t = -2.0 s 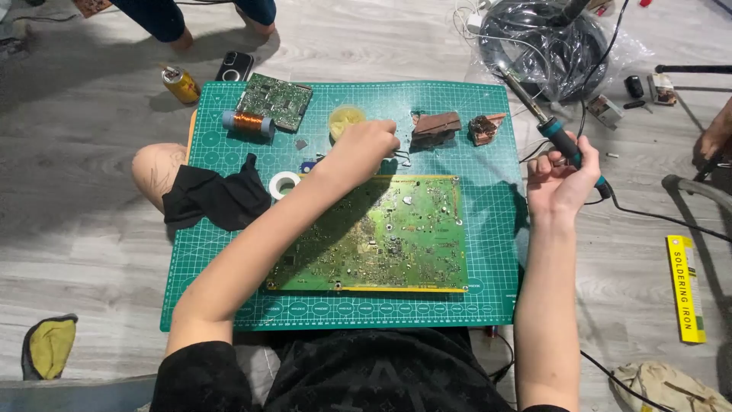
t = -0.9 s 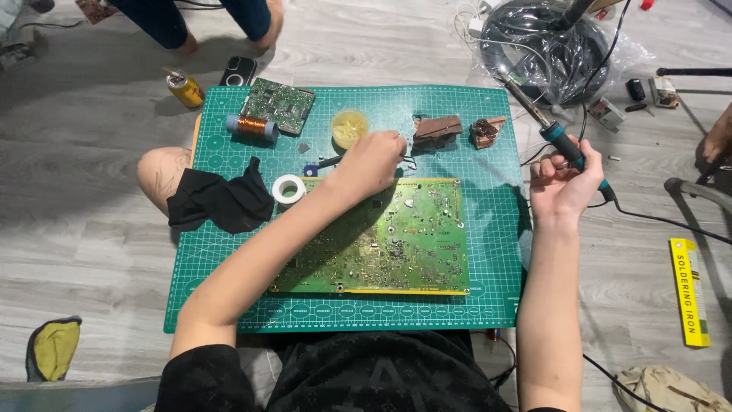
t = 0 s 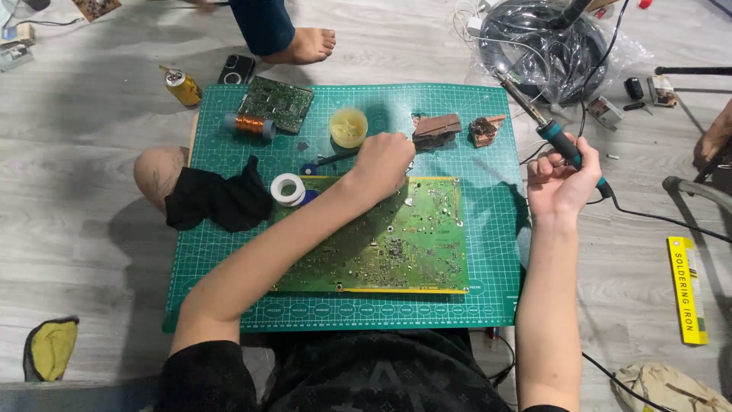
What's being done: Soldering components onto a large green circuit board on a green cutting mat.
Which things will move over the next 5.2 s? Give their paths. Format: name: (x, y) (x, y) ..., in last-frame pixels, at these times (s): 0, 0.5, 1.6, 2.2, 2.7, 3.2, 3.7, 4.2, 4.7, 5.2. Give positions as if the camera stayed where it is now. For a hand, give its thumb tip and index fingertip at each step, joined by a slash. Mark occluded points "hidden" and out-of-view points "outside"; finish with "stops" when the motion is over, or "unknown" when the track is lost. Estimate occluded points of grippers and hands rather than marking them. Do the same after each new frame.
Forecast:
teal-handled soldering iron: (552, 133) (547, 136) (542, 131) (522, 136) (499, 157) (475, 165) (475, 166) (476, 166) (480, 167) (483, 165)
curved metal tweezers: (409, 167) (403, 157) (368, 200) (362, 209) (359, 213) (363, 215) (364, 215) (366, 213) (370, 213) (360, 204)
left hand: (393, 163)/(395, 159) (384, 155)/(388, 157) (362, 201)/(364, 193) (361, 214)/(365, 205) (361, 218)/(364, 206) (365, 215)/(367, 210) (364, 216)/(368, 210) (367, 218)/(371, 211) (370, 217)/(373, 210) (362, 207)/(366, 197)
right hand: (586, 142)/(572, 138) (581, 140)/(564, 138) (575, 138)/(563, 136) (548, 126)/(538, 129) (520, 127)/(515, 138) (490, 136)/(483, 153) (491, 136)/(483, 153) (490, 135)/(484, 151) (495, 135)/(487, 152) (500, 132)/(492, 151)

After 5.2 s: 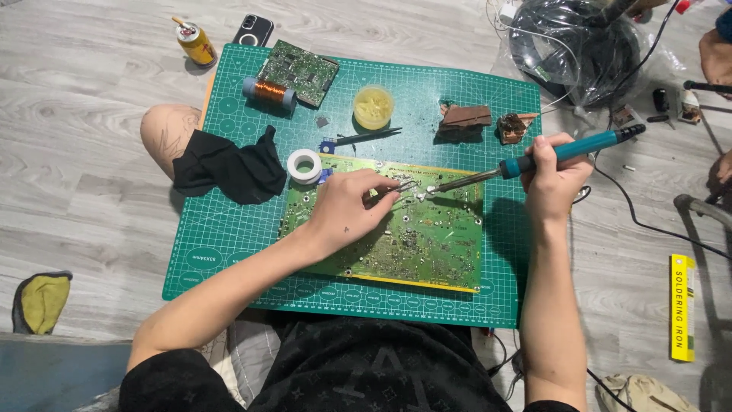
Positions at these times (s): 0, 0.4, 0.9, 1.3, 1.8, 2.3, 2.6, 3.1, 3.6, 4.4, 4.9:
curved metal tweezers: (390, 190) (401, 207) (393, 197) (389, 192) (391, 194) (397, 198) (391, 193) (396, 201) (393, 194) (398, 193) (402, 197)
left hand: (392, 193)/(397, 184) (404, 204)/(407, 199) (394, 194)/(397, 190) (393, 195)/(394, 190) (392, 196)/(399, 190) (397, 202)/(406, 194) (393, 196)/(401, 188) (398, 200)/(404, 195) (393, 196)/(399, 189) (396, 193)/(402, 188) (400, 196)/(406, 192)

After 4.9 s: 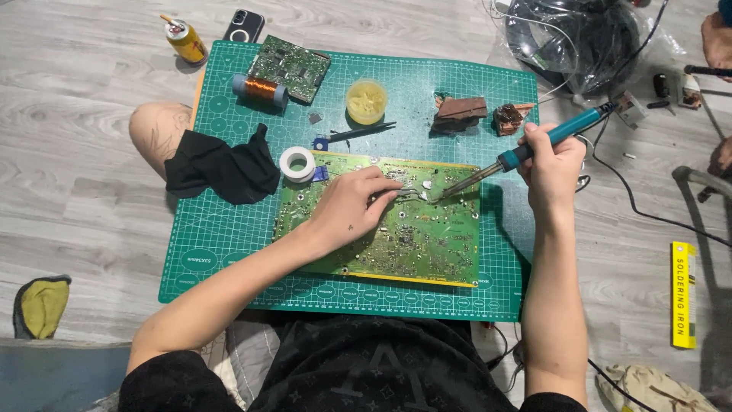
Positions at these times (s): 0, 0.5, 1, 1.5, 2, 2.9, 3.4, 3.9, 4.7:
curved metal tweezers: (395, 193) (402, 195) (401, 193) (392, 182) (393, 178) stops
left hand: (393, 192)/(399, 188) (403, 190)/(409, 190) (400, 192)/(406, 189) (391, 181)/(399, 180) (388, 178)/(399, 177) stops
right hand: (533, 123)/(524, 143) (541, 123)/(532, 143) (538, 124)/(530, 144) (541, 124)/(533, 139) (524, 123)/(517, 139) (521, 126)/(513, 141) (518, 125)/(510, 140) (520, 126)/(512, 140) (524, 126)/(518, 137)

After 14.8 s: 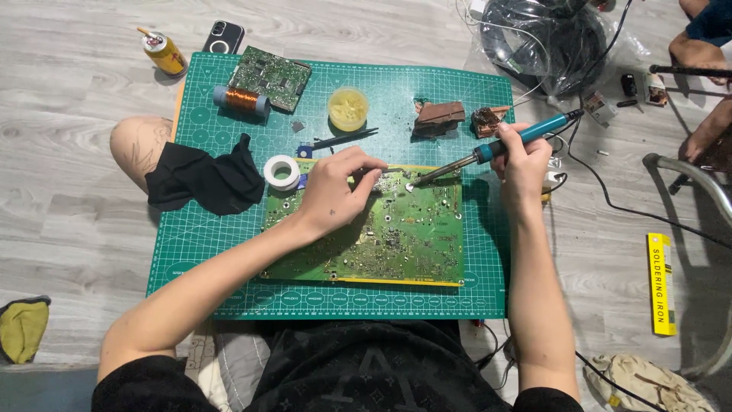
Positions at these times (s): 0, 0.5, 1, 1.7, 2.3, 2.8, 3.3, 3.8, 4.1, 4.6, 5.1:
teal-handled soldering iron: (489, 151) (491, 151) (493, 151) (492, 151) (493, 151) (493, 151) (493, 151) (493, 154) (498, 157) (519, 175) (504, 184)
right hand: (505, 124)/(502, 135) (505, 123)/(501, 133) (507, 123)/(505, 133) (507, 123)/(503, 134) (507, 123)/(503, 134) (509, 123)/(505, 134) (508, 124)/(503, 134) (507, 125)/(505, 136) (517, 129)/(512, 142) (540, 149)/(538, 161) (533, 160)/(521, 176)

